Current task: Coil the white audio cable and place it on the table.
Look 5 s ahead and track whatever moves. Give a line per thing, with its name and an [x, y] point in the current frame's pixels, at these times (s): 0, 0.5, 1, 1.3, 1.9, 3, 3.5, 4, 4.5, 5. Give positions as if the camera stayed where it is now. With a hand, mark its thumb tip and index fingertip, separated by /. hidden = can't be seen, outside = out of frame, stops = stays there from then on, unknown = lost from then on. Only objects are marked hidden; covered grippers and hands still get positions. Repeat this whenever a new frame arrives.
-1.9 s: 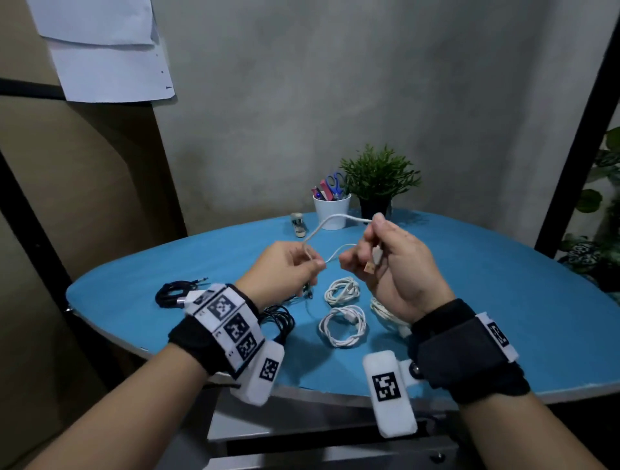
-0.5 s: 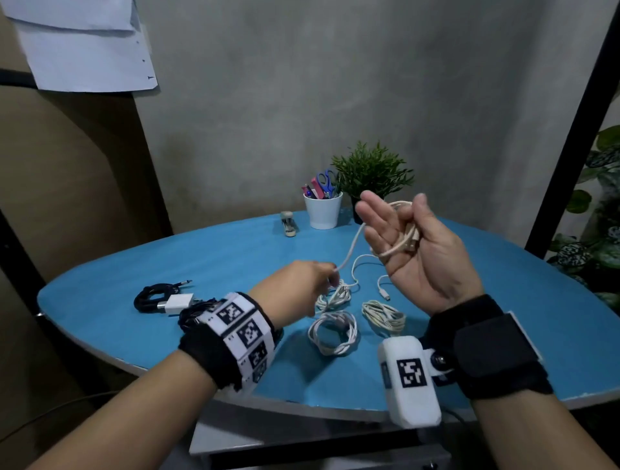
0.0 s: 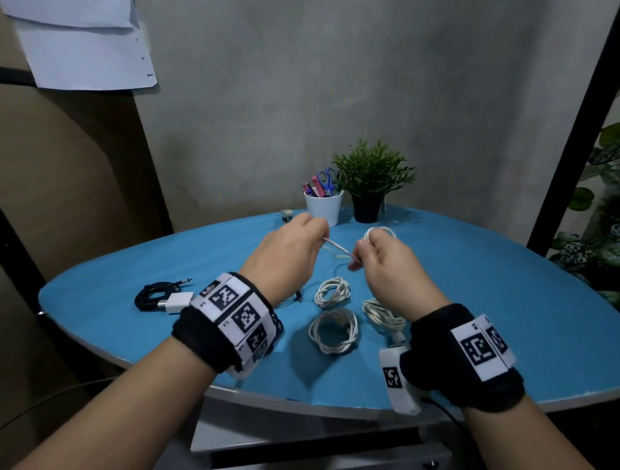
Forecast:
white audio cable: [366, 240] [362, 223] [379, 227] [343, 259] [375, 219] [338, 248] [341, 263] [352, 261] [334, 272] [332, 279]
left hand: [324, 236]/[325, 237] [300, 232]/[305, 237] [327, 282]/[335, 280] [319, 240]/[320, 238] [324, 255]/[319, 257] [336, 254]/[346, 256] [337, 241]/[326, 262] [310, 263]/[314, 268] [312, 250]/[324, 255] [345, 281]/[348, 283]
right hand: [359, 238]/[361, 258] [392, 209]/[392, 244] [368, 229]/[353, 240] [342, 251]/[344, 274] [399, 196]/[385, 217] [355, 217]/[359, 257] [349, 252]/[338, 257] [373, 238]/[360, 250] [352, 256]/[341, 266] [343, 262]/[332, 270]

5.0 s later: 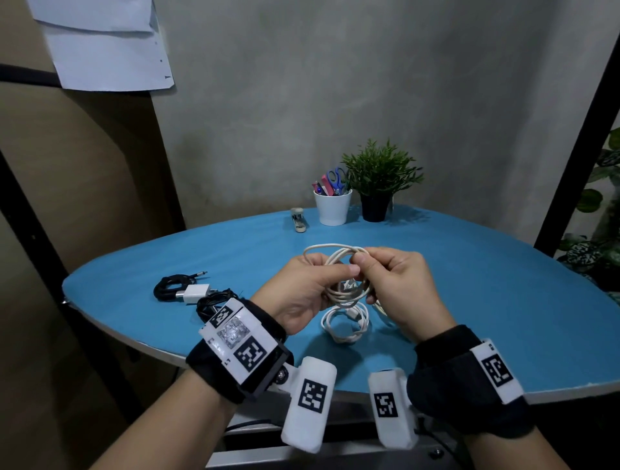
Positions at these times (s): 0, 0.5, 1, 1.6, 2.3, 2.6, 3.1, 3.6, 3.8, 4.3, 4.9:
white audio cable: [345, 269] [346, 265] [345, 259] [352, 256] [341, 270] [345, 267] [344, 266] [365, 257] [369, 256] [364, 250] [357, 246]
left hand: [358, 272]/[361, 273] [345, 271]/[319, 259] [335, 255]/[308, 242] [328, 267]/[333, 267] [319, 250]/[326, 253] [334, 261]/[343, 262] [345, 285]/[339, 267] [358, 320]/[346, 320] [348, 345]/[334, 338] [353, 320]/[353, 321] [294, 254]/[286, 264]
right hand: [356, 254]/[345, 261] [360, 249]/[353, 257] [362, 245]/[354, 256] [368, 240]/[359, 249] [354, 255]/[346, 267] [357, 252]/[348, 261] [358, 252]/[352, 257] [381, 240]/[376, 247] [386, 235]/[379, 243] [388, 224]/[386, 243] [377, 225]/[370, 242]

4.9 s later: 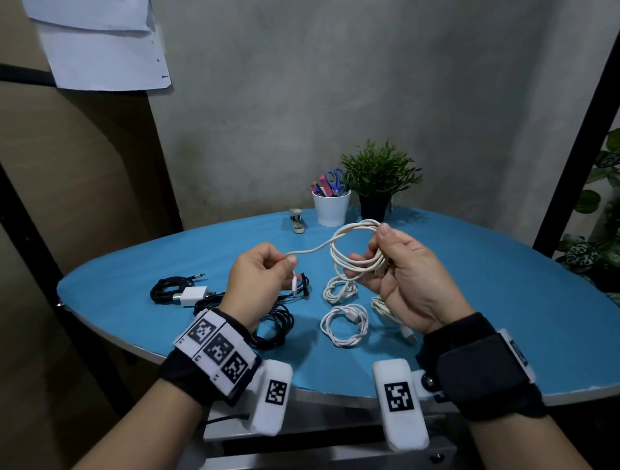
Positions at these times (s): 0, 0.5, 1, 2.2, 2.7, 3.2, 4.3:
white audio cable: [356, 248] [346, 259] [350, 258] [347, 254] [346, 279] [338, 277] [349, 287]
left hand: [292, 257]/[285, 267] [305, 250]/[293, 255] [326, 260]/[324, 257] [340, 283]/[350, 277] [343, 242]/[341, 268] [328, 246]/[327, 270] [350, 263]/[344, 284]
right hand: [377, 227]/[370, 245] [363, 238]/[355, 256] [369, 233]/[359, 253] [370, 237]/[358, 254] [355, 253]/[346, 258] [337, 291]/[338, 280] [370, 243]/[371, 247]

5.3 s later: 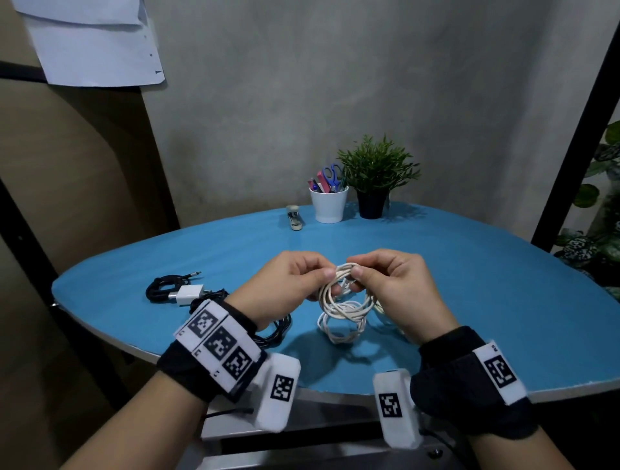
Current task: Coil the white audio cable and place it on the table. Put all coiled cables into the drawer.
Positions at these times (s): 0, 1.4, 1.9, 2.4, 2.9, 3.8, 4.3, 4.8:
white audio cable: [347, 291] [355, 286] [348, 286] [330, 270] [328, 273] [272, 265] [246, 279] [246, 285]
white drawer with dark interior: [329, 451] [329, 451] [329, 451] [329, 451] [329, 451] [329, 451] [329, 451] outside
left hand: [332, 272]/[338, 283] [344, 271]/[346, 269] [348, 270]/[347, 259] [329, 256]/[330, 266] [322, 274]/[321, 276] [254, 339]/[262, 336] [236, 345]/[236, 337] [262, 464]/[260, 445]
right hand: [349, 270]/[346, 265] [357, 253]/[360, 248] [358, 263]/[349, 258] [342, 267]/[338, 249] [342, 271]/[349, 263] [285, 259]/[286, 254] [245, 259]/[252, 260] [255, 326]/[253, 332]

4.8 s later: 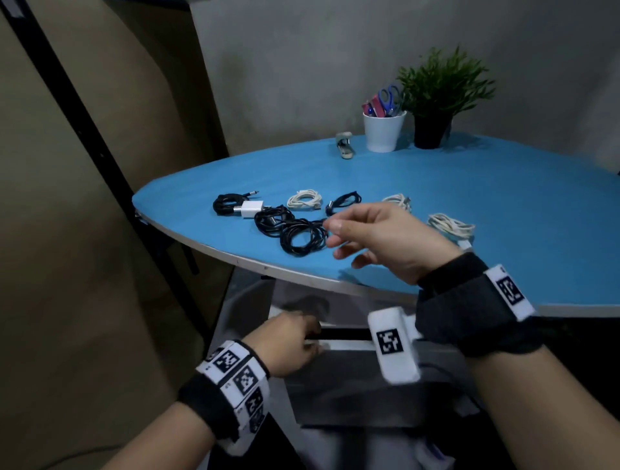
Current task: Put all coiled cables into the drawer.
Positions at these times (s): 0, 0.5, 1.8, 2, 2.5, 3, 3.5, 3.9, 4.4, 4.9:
round white coiled cable: [399, 239] [399, 239] [387, 243] [384, 278] [374, 389] [370, 411] [379, 425] stops
cream coiled USB cable: [451, 228] [451, 228] [451, 228] [451, 228] [451, 228] [451, 228] [451, 228] [456, 239] [443, 232] [404, 384]
large black coiled cable: [302, 236] [302, 236] [320, 241] [343, 324] [320, 440] hidden hidden hidden hidden [323, 441]
small black coiled cable: [343, 202] [343, 202] [343, 202] [343, 202] [343, 202] [343, 202] [343, 202] [355, 201] hidden hidden
white drawer with dark interior: [354, 354] [383, 396] [398, 442] stops
left hand: [324, 345]/[320, 334] [309, 396]/[307, 397] [313, 252]/[307, 249] [330, 342]/[323, 340] [307, 443]/[302, 439] [326, 427]/[322, 414] [356, 348]/[349, 347] [362, 209]/[355, 191] [364, 224]/[362, 223] [357, 387]/[352, 389]
right hand: [329, 224]/[327, 229] [369, 382]/[371, 372] [397, 251]/[400, 255] [391, 267]/[394, 277] [379, 376]/[379, 381] [389, 413]/[391, 398] [371, 330]/[390, 340] [433, 221]/[443, 223] [444, 240]/[460, 243] [414, 392]/[430, 390]

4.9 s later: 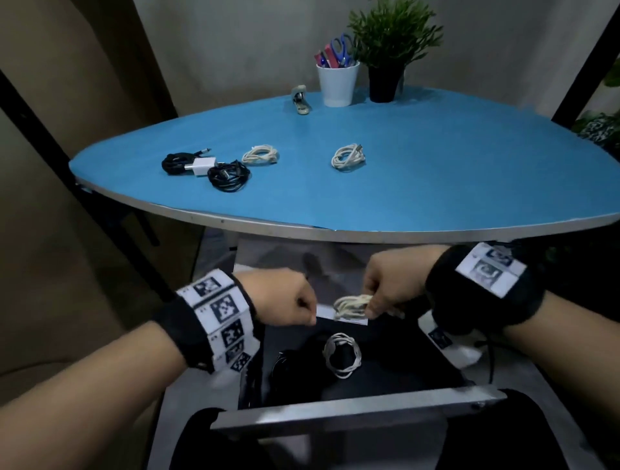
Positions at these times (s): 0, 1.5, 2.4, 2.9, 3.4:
small white coiled cable: [348, 156] [337, 158] [362, 316] [379, 368] [383, 363]
cream coiled USB cable: [356, 306] [368, 323] stops
tightly coiled black cable: [229, 175] [238, 169] [289, 301] [329, 321] hidden
left hand: [315, 319]/[312, 322] [244, 181]/[224, 175] [283, 322]/[276, 311] [314, 328]/[315, 314] [315, 325]/[322, 315]
right hand: [366, 316]/[380, 312] [338, 158]/[342, 158] [364, 314]/[369, 311] [391, 367]/[399, 363] [372, 343]/[367, 345]

